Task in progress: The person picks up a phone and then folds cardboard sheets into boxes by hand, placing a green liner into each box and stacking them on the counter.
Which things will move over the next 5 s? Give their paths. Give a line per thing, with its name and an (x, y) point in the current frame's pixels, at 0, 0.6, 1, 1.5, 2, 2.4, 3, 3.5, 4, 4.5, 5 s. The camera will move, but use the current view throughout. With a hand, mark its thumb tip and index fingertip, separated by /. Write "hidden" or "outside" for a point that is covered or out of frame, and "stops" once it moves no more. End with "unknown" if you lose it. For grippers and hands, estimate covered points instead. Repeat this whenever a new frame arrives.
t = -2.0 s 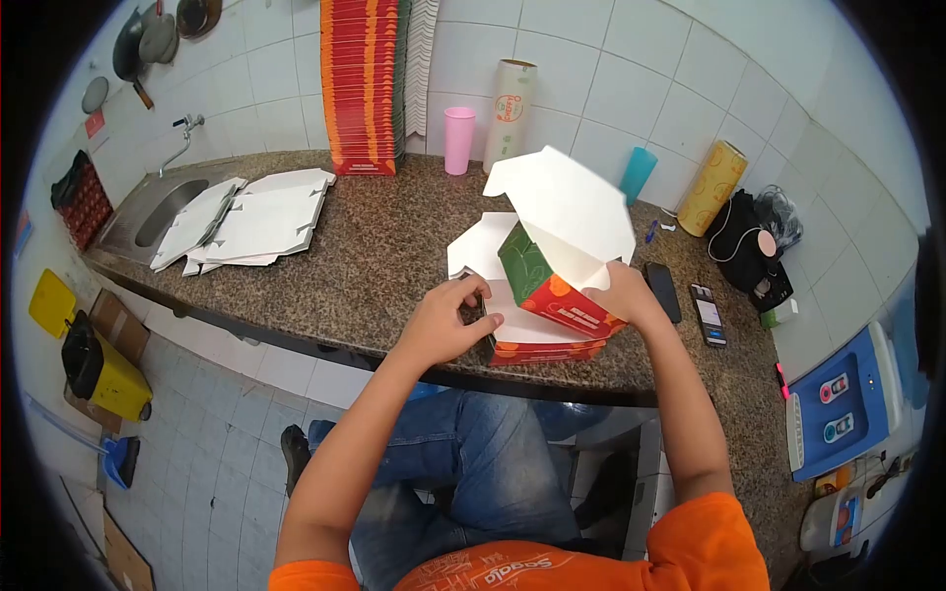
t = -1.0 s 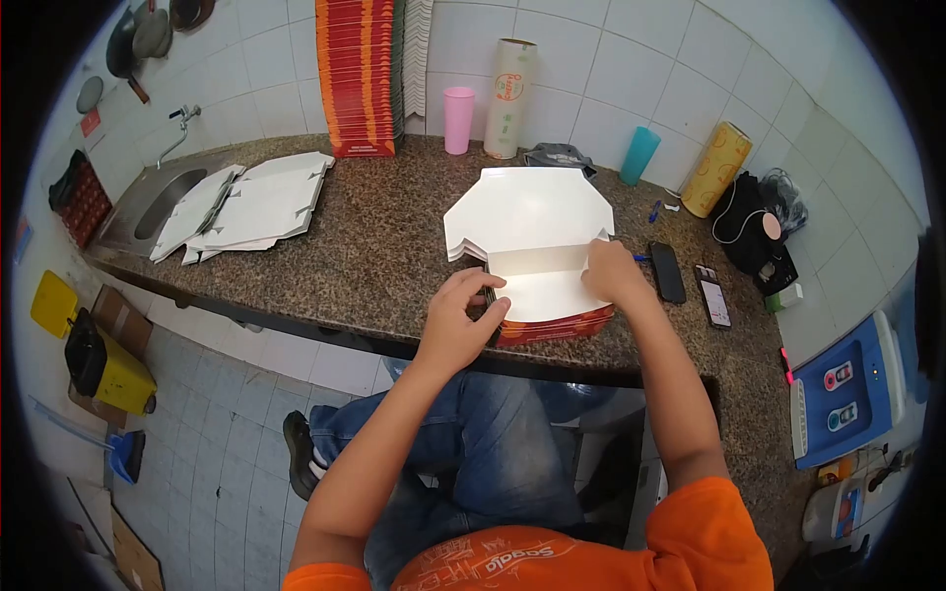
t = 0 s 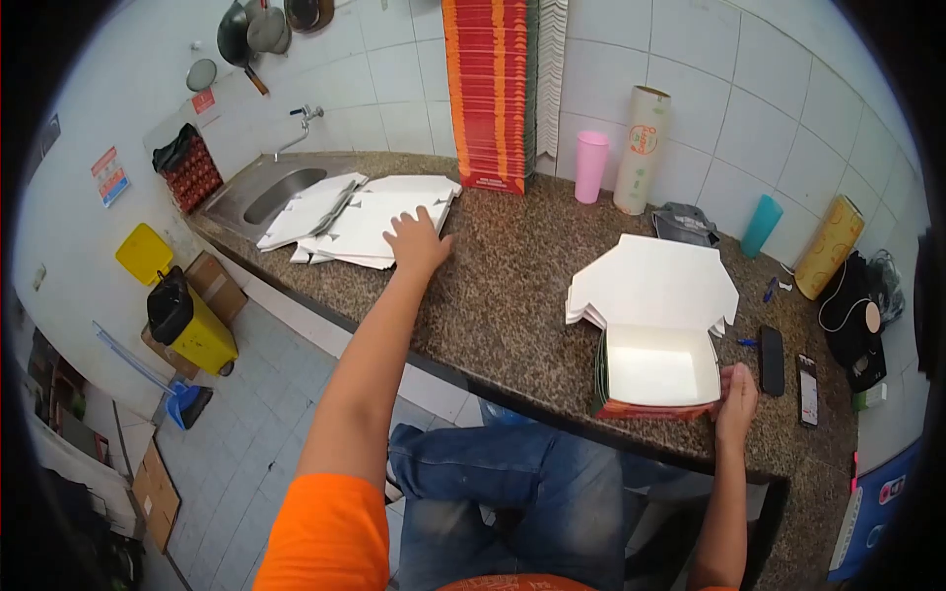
red and green cardboard box: (389, 219) (411, 240) (417, 195) (297, 365) (330, 478) (437, 524) (420, 511) (372, 492) (360, 510) (394, 483) (402, 514)
stack of flat white cardboard sheets: (387, 225) (409, 251) stops
left hand: (445, 232)/(426, 220) (467, 255)/(447, 253) (407, 196)/(413, 206) (337, 383)/(363, 354) (380, 491)/(385, 462) (414, 535)/(425, 516) (392, 530)/(320, 483) (348, 513)/(347, 478) (368, 503)/(381, 501) (429, 537)/(427, 533) (421, 525)/(406, 488)
right hand: (741, 366)/(723, 376) (741, 364)/(721, 377) (766, 395)/(763, 389) (395, 485)/(370, 423) (399, 505)/(404, 461) (443, 530)/(428, 499) (446, 543)/(439, 496) (427, 530)/(441, 497) (419, 536)/(419, 532) (429, 534)/(434, 487) (443, 522)/(454, 522)

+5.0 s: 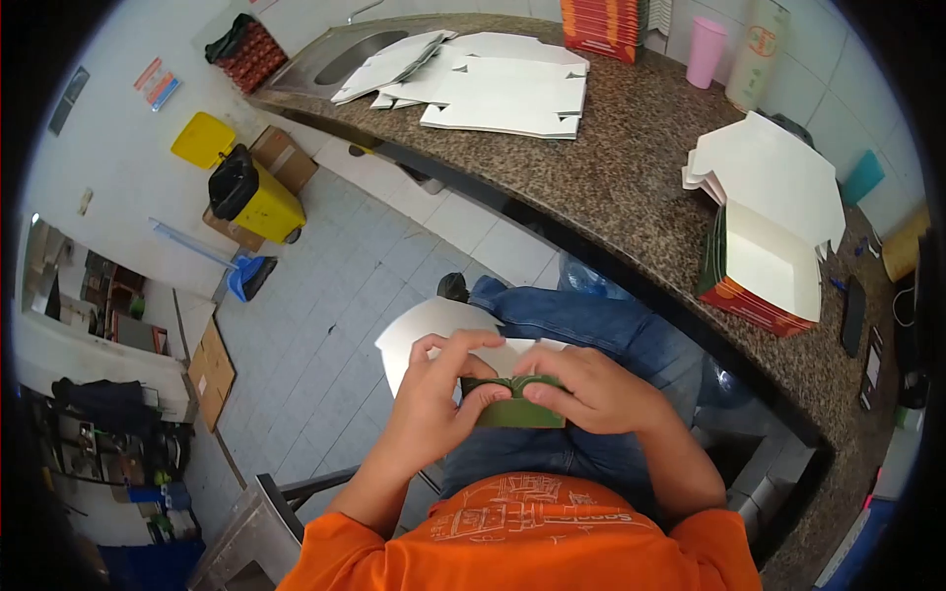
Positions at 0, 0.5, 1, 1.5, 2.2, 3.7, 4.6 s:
red and green cardboard box: (485, 372) (505, 336) (571, 314) (826, 205) (774, 232) (772, 223) (772, 223)
red and green cardboard box: (507, 89) (507, 89) (507, 89) (507, 89) (507, 89) (507, 86) (535, 97)
left hand: (500, 390)/(494, 339) (533, 436)/(492, 362) (569, 480)/(538, 364) (758, 255)/(759, 183) (719, 254)/(722, 218) (601, 105)/(569, 83) (548, 97)/(551, 103)
right hand: (529, 389)/(539, 391) (515, 388)/(517, 352) (641, 336)/(691, 280) (826, 251)/(829, 242) (815, 277)/(825, 260) (818, 245)/(837, 261) outside

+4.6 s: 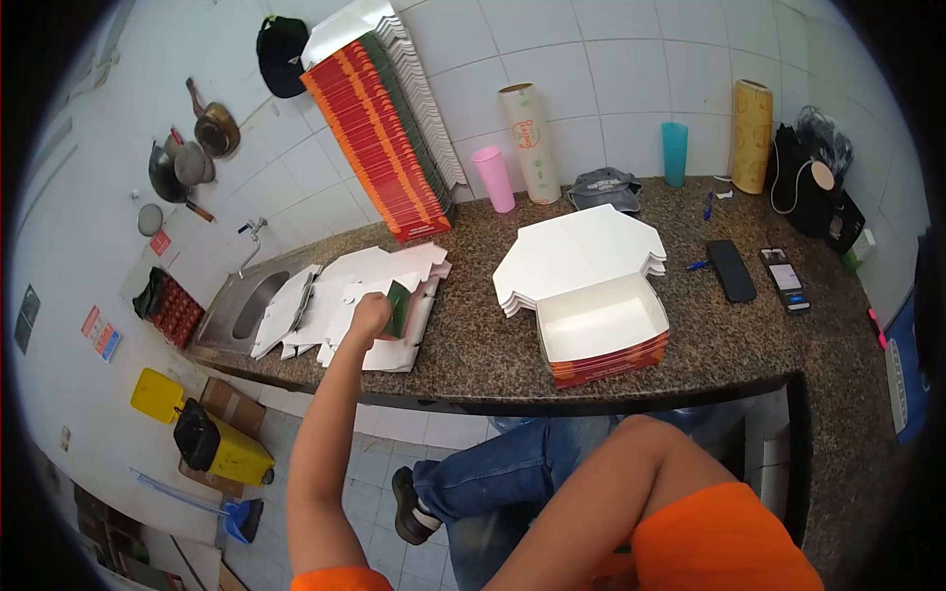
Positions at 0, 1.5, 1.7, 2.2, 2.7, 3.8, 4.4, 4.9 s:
red and green cardboard box: (392, 303) (405, 504) (439, 523) (420, 525) (355, 499) (394, 503) (409, 511) (412, 499)
left hand: (390, 308)/(396, 310) (399, 516)/(399, 507) (445, 541)/(444, 523) (436, 538)/(396, 516) (372, 536)/(365, 517) (422, 524)/(412, 506) (437, 517)/(405, 486) (482, 522)/(411, 499)
right hand: outside (446, 506)/(425, 468) (449, 532)/(436, 518) (461, 555)/(434, 523) (430, 479)/(445, 436) (437, 499)/(428, 474) (442, 487)/(449, 477) (429, 502)/(430, 520)

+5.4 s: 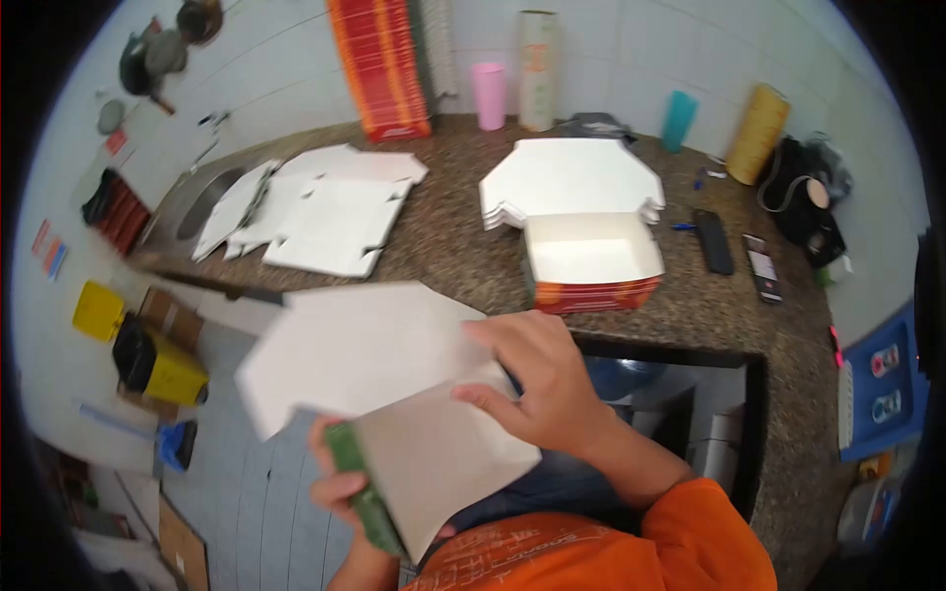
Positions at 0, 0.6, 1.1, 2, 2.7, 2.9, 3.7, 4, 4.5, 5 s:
red and green cardboard box: (406, 414) (600, 189) (586, 223) (584, 226) stops
red and green cardboard box: (343, 216) (343, 216) (343, 216) (343, 216) (343, 216) (343, 216) (359, 199) (334, 215) (327, 415) (418, 454)
left hand: (462, 521)/(353, 476) (537, 255)/(525, 222) (532, 275)/(523, 252) (543, 268)/(532, 226) outside/(790, 572) unknown
right hand: (463, 383)/(475, 332) (634, 218)/(655, 202) (640, 229)/(653, 212) (628, 229)/(642, 229) (539, 214)/(577, 183) unknown

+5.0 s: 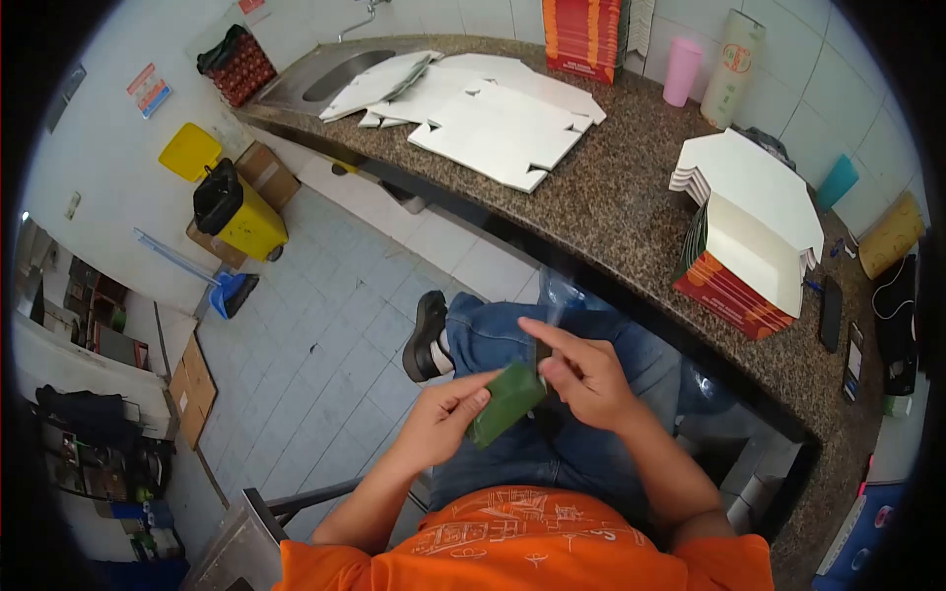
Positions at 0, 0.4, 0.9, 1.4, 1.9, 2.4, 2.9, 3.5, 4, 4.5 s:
red and green cardboard box: (514, 392) (498, 396) (492, 317) (464, 317) (459, 371) (470, 373) (461, 366) (499, 349) (825, 354) (792, 205)
left hand: (481, 386)/(493, 366) (479, 384)/(452, 343) (425, 366)/(375, 311) (419, 359)/(437, 328) (460, 370)/(473, 355) (489, 399)/(497, 397) (484, 394)/(480, 340) (539, 420)/(508, 362) (730, 402)/(769, 270) (712, 255)/(704, 224)
right hand: (537, 371)/(527, 334) (509, 395)/(508, 363) (575, 345)/(578, 300) (491, 415)/(501, 403) (500, 402)/(507, 394) (503, 415)/(523, 338) (510, 401)/(516, 388) (538, 360)/(530, 359) (816, 286)/(811, 268) (787, 254)/(802, 256)

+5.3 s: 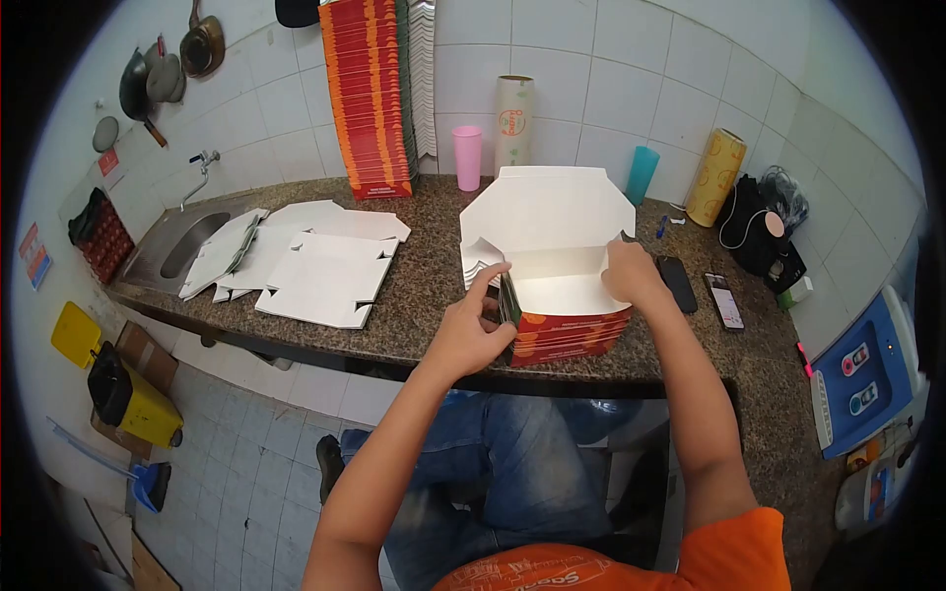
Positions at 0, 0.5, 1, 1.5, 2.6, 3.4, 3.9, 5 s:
red and green cardboard box: (331, 269) (331, 269) (331, 269) (331, 269) (335, 270) (341, 396) (370, 422) (394, 480)
left hand: (509, 325)/(503, 279) (520, 314)/(513, 284) (525, 316)/(501, 274) (483, 266)/(461, 241) (355, 273)/(356, 282) (398, 418)/(388, 399) (394, 437)/(407, 427) (383, 491)/(337, 465)
right hand: (613, 270)/(613, 260) (600, 274)/(608, 272) (604, 270)/(611, 274) (610, 299)/(622, 258) (462, 489)/(454, 475) (407, 456)/(382, 401) (425, 465)/(404, 432) (409, 491)/(394, 467)

